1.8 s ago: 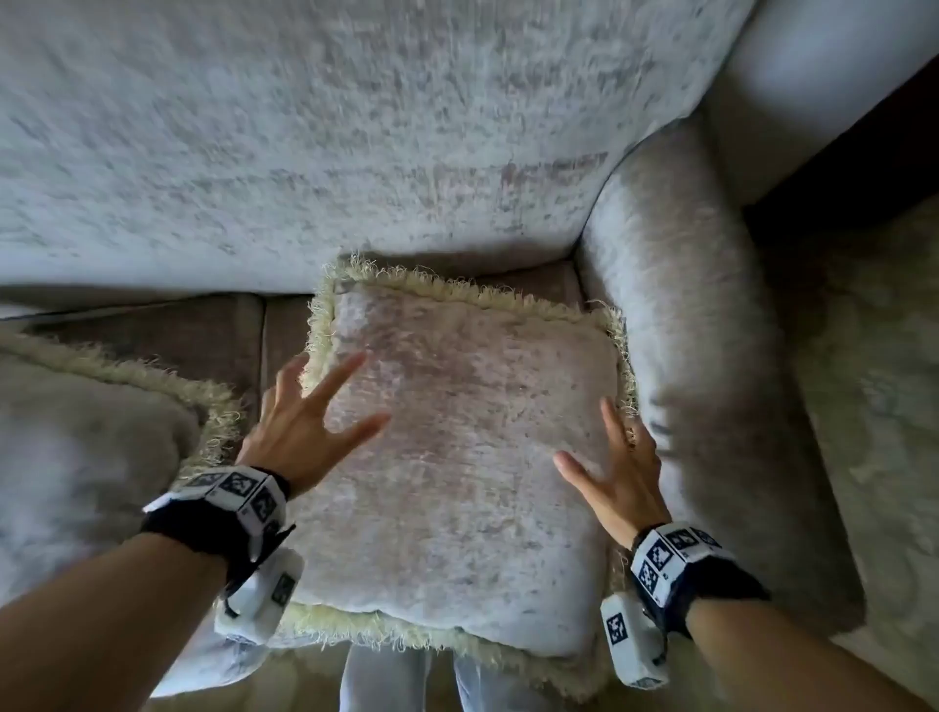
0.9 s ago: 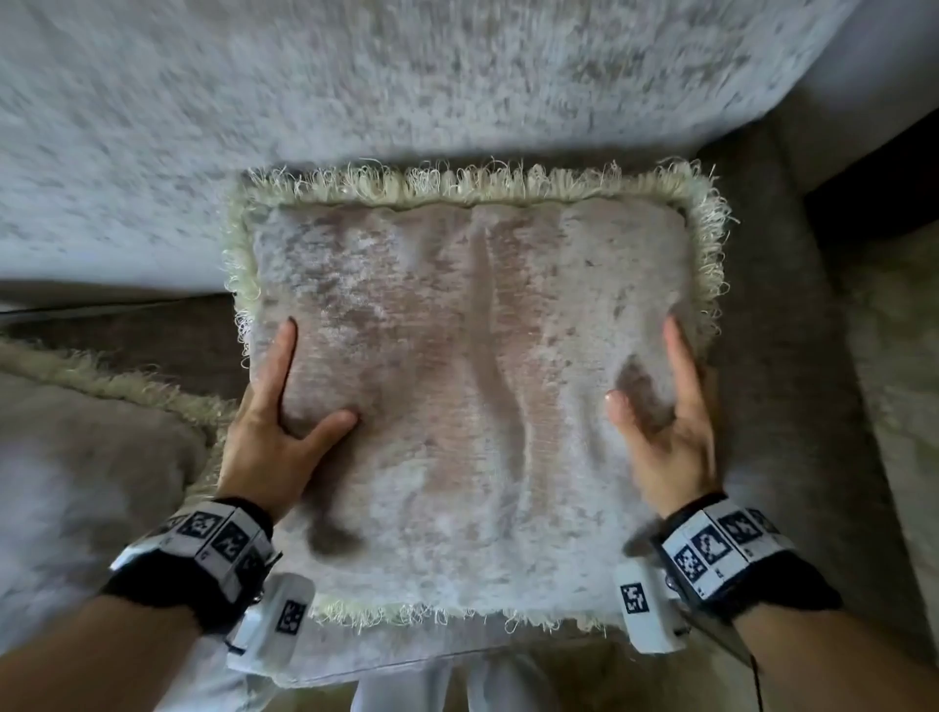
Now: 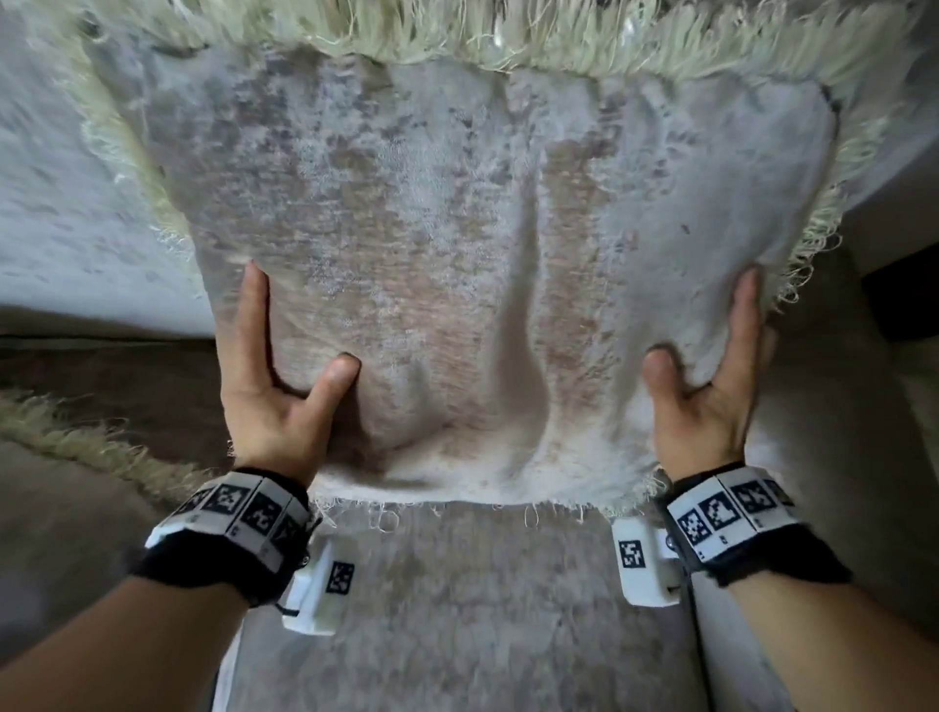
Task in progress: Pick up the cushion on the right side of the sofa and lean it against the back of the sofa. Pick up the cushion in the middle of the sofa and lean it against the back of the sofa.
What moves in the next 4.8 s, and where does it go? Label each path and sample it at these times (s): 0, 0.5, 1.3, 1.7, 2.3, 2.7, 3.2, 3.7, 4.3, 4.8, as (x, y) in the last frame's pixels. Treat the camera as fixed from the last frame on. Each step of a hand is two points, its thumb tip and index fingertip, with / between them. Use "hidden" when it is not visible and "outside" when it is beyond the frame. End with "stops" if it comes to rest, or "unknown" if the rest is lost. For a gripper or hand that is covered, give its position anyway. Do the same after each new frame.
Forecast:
mottled grey fringed cushion: (491, 279) (502, 295) outside outside outside outside outside outside outside hidden
grey velvet fringed cushion: (66, 529) (66, 529) (66, 529) (66, 529) (26, 559) outside outside outside outside outside
left hand: (340, 349)/(247, 275) (303, 378)/(246, 297) outside outside outside outside unknown
right hand: (653, 347)/(761, 273) (639, 358)/(716, 292) outside outside outside outside outside outside outside unknown

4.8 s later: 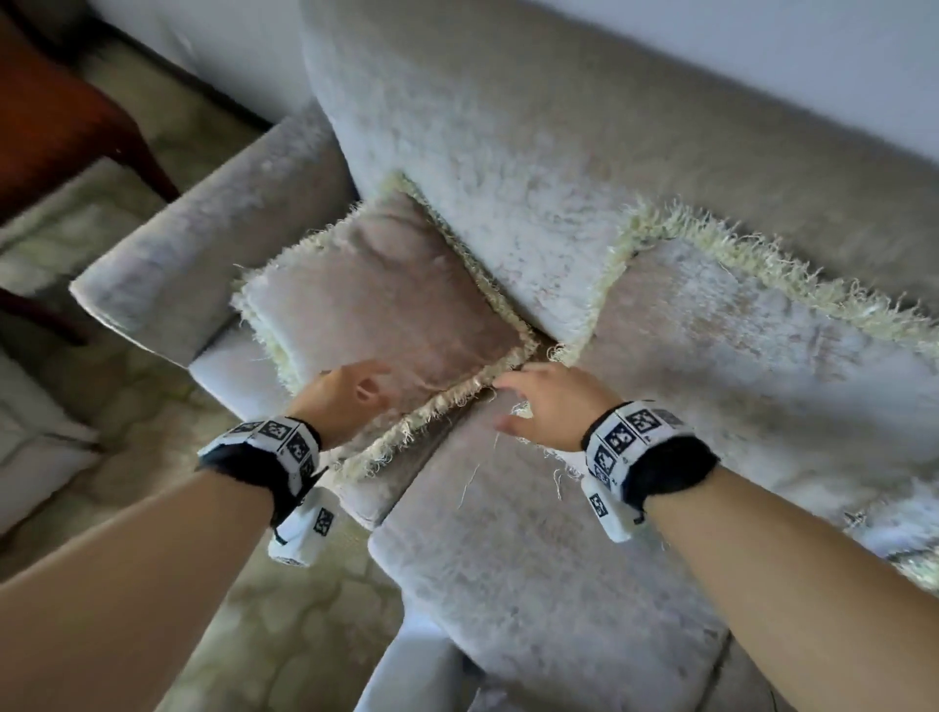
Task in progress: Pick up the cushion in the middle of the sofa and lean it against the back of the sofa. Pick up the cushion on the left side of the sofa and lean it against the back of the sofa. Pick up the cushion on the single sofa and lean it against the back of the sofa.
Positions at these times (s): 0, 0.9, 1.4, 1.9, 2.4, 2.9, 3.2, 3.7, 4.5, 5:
pinkish-brown fringed cushion: (381, 308) (381, 308) (383, 329) (378, 325) (351, 293) (369, 153) (395, 158) (393, 176) (344, 138) (344, 138)
left hand: (394, 396)/(394, 374) (276, 318)/(278, 314) (318, 310)/(280, 291) (311, 305)/(270, 290) (293, 278)/(252, 261) (285, 141)/(249, 89) (331, 151)/(312, 100) (343, 173)/(337, 137) (193, 134)/(204, 130) outside
right hand: (493, 419)/(494, 379) (364, 287)/(379, 273) (400, 276)/(413, 238) (413, 268)/(429, 233) (391, 249)/(407, 206) (407, 200)/(461, 166) (430, 215)/(477, 197) (433, 245)/(480, 251) (264, 149)/(289, 144) outside

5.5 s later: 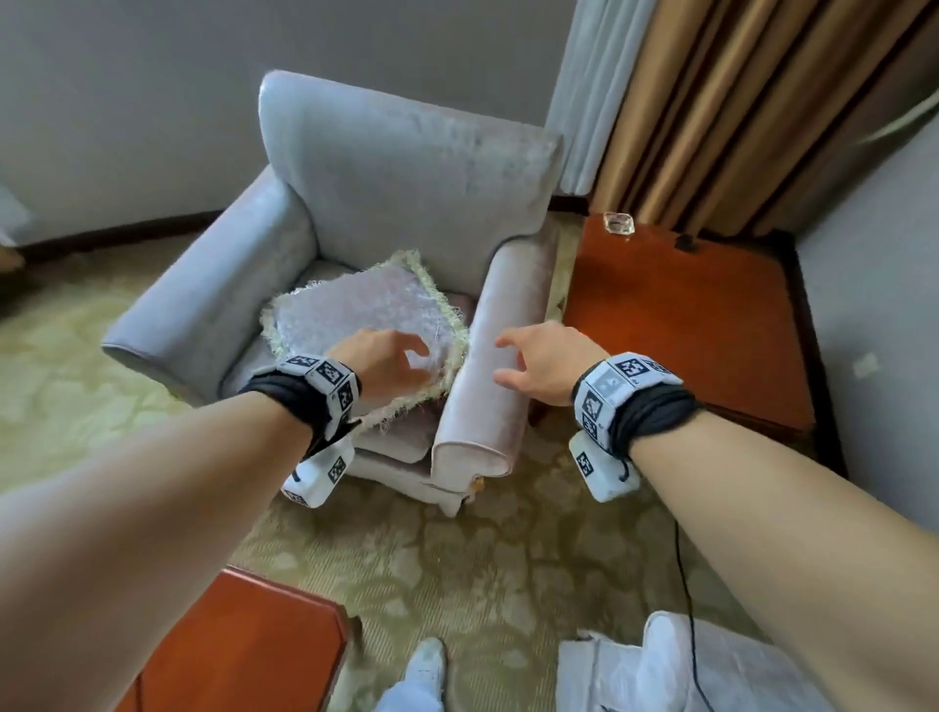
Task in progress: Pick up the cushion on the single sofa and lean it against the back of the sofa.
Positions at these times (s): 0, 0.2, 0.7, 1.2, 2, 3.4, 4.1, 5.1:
mauve-grey fringed cushion: (364, 323) (364, 323) (364, 323) (364, 323) (356, 332) (372, 199) (373, 209) (376, 220)
left hand: (446, 373)/(434, 360) (359, 332)/(357, 320) (303, 263)/(299, 261) (272, 290)/(271, 298) (306, 313)/(282, 314) (318, 182)/(301, 163) (315, 184)/(301, 167) (304, 192)/(321, 189)
right hand: (494, 373)/(497, 344) (427, 322)/(429, 303) (360, 248)/(364, 238) (353, 264)/(370, 262) (391, 291)/(405, 279) (404, 201)/(439, 198) (408, 212)/(438, 208) (337, 205)/(351, 208)

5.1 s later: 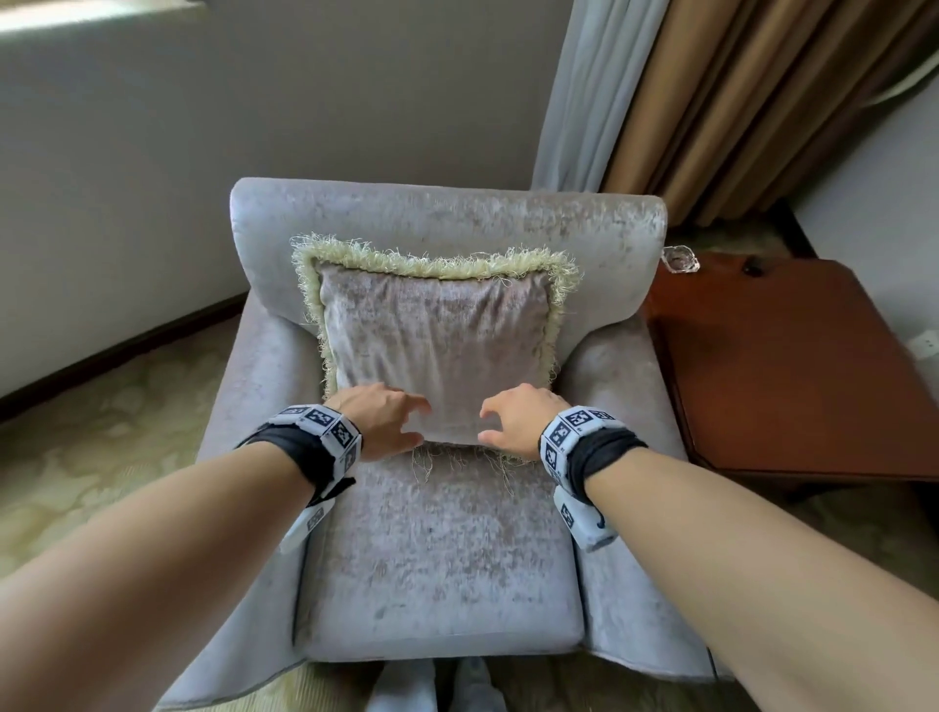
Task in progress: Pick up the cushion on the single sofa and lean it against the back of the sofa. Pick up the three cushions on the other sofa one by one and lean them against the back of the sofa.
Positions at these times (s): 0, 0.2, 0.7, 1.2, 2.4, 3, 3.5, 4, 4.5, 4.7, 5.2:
mauve-grey fringed cushion: (436, 352) (436, 352) (436, 352) (436, 352) (420, 326) (427, 324) (448, 326) hidden hidden hidden hidden
left hand: (430, 433)/(437, 406) (437, 434)/(445, 403) (418, 411)/(427, 386) (382, 364)/(361, 331) (352, 377)/(337, 380) (335, 369)/(322, 382) (540, 296)/(528, 280) outside unknown
right hand: (479, 433)/(482, 416) (478, 435)/(481, 415) (449, 410)/(459, 393) (496, 366)/(528, 331) (459, 294)/(471, 254) (492, 311)/(508, 289) (673, 354)/(690, 347) outside unknown

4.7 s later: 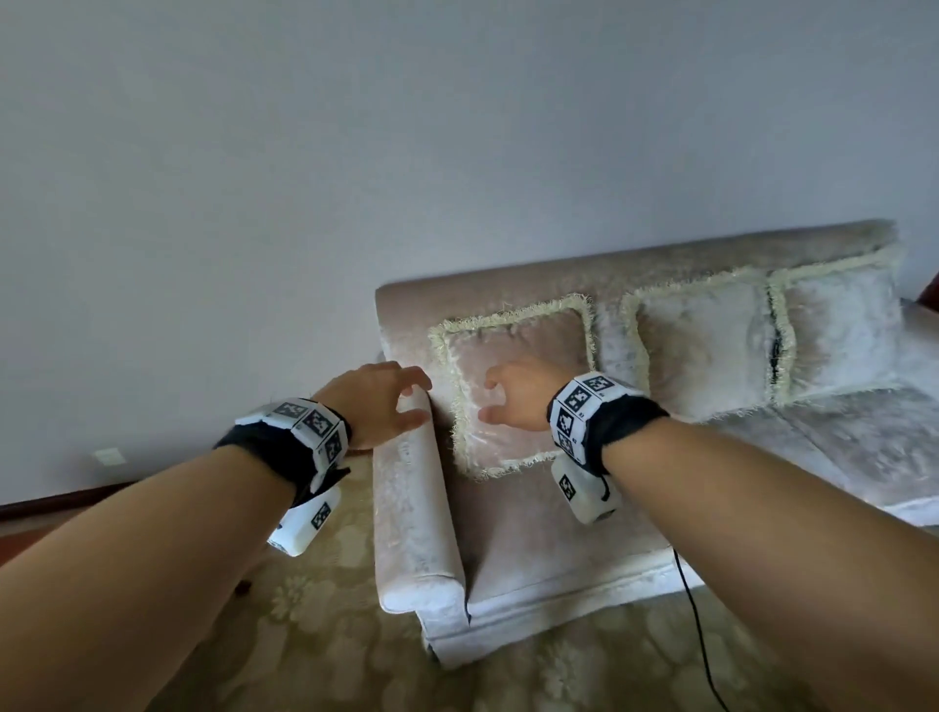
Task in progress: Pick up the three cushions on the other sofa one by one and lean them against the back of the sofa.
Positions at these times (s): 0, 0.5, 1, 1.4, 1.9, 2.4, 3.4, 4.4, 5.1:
pinkish-brown fringed cushion: (521, 379) (521, 379) (521, 379) (521, 379) (516, 365) (505, 361) (499, 377) (585, 385) (585, 385)
left hand: (430, 414)/(431, 390) (485, 365)/(485, 358) (517, 356)/(508, 349) (497, 385)/(468, 364) (489, 389)/(469, 367) (462, 392)/(460, 401) (485, 343)/(481, 356) (822, 314)/(812, 309) (743, 317)/(734, 318)
right hand: (474, 413)/(485, 386) (524, 353)/(530, 342) (558, 348)/(560, 340) (565, 364)/(577, 338) (560, 361)/(575, 347) (535, 327)/(533, 307) (586, 312)/(585, 311) (886, 321)/(872, 313) (786, 312)/(775, 310)

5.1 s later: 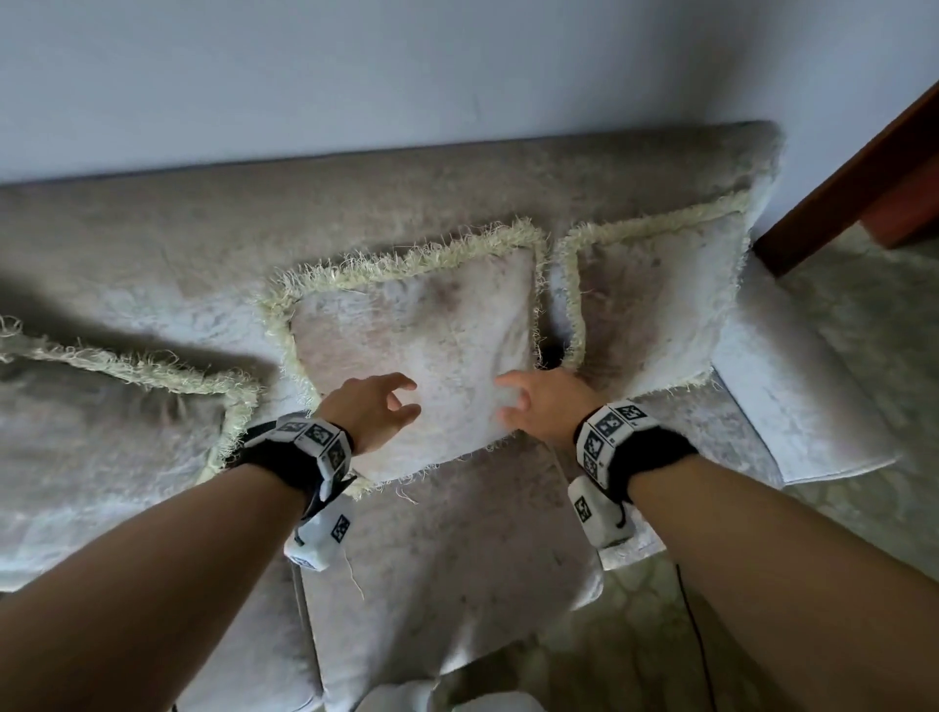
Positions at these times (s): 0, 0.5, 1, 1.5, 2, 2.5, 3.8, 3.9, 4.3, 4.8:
grey velvet fringed cushion: (418, 352) (418, 352) (420, 350) (405, 340) (394, 334) (398, 331) (464, 350) stops
left hand: (420, 404)/(420, 386) (383, 369)/(362, 340) (363, 372)/(319, 363) (326, 389)/(322, 409) (322, 412)/(342, 421) (307, 388)/(292, 410) (806, 386)/(780, 370) (803, 381)/(777, 366) (697, 319)/(675, 281) (639, 311)/(600, 288)
right hand: (496, 407)/(497, 377) (489, 359)/(496, 319) (489, 344)/(515, 311) (464, 311)/(472, 265) (435, 307)/(419, 264) (480, 312)/(479, 271) (900, 414)/(869, 388) (892, 403)/(863, 381) (790, 333)/(774, 307) (724, 297)/(738, 259)

